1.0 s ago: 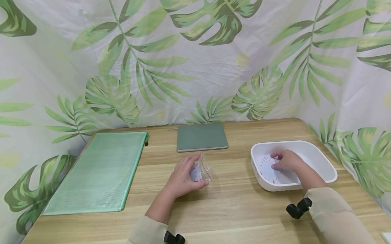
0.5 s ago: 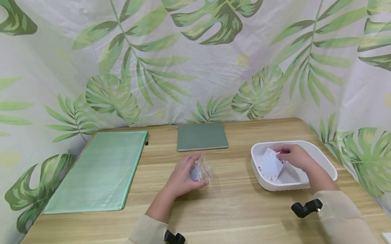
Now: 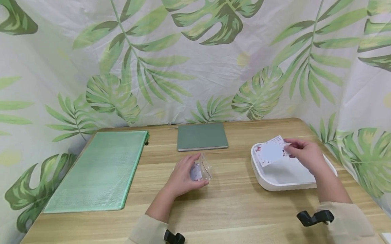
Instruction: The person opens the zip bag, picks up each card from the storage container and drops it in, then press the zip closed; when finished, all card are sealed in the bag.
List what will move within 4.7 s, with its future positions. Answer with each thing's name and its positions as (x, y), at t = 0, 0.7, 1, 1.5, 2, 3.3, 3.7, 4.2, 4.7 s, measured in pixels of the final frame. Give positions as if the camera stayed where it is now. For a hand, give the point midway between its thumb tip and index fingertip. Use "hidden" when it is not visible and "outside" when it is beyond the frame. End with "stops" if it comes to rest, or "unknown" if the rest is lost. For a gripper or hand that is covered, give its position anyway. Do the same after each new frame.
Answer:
clear zip bag: (199, 171) (199, 170) (199, 170) (199, 170) (198, 170) (197, 169) (197, 166) (200, 173) (207, 167)
white card with pink decorations: (272, 151) (232, 154) (222, 159) (220, 160) (212, 163) (197, 170) (196, 168) (200, 177) (208, 171)
left hand: (197, 166) (197, 166) (197, 166) (197, 166) (197, 166) (196, 163) (194, 160) (184, 152) (185, 155)
right hand: (274, 144) (240, 149) (229, 154) (228, 155) (218, 157) (202, 166) (201, 164) (206, 152) (209, 145)

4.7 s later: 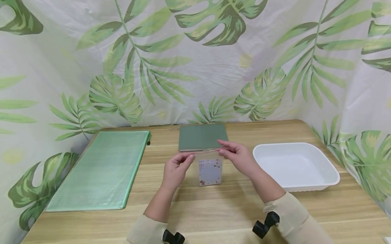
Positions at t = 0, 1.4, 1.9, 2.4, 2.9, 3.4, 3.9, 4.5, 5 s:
clear zip bag: (208, 168) (208, 173) (208, 173) (208, 172) (206, 172) (207, 172) (208, 170) (207, 181) (207, 183)
white card with pink decorations: (210, 172) (210, 174) (210, 174) (209, 174) (208, 174) (209, 174) (209, 173) (209, 184) (210, 186)
left hand: (187, 155) (187, 157) (187, 157) (186, 158) (185, 158) (185, 158) (185, 153) (186, 161) (186, 165)
right hand: (211, 146) (190, 158) (192, 158) (201, 157) (210, 155) (212, 155) (209, 150) (207, 159) (207, 163)

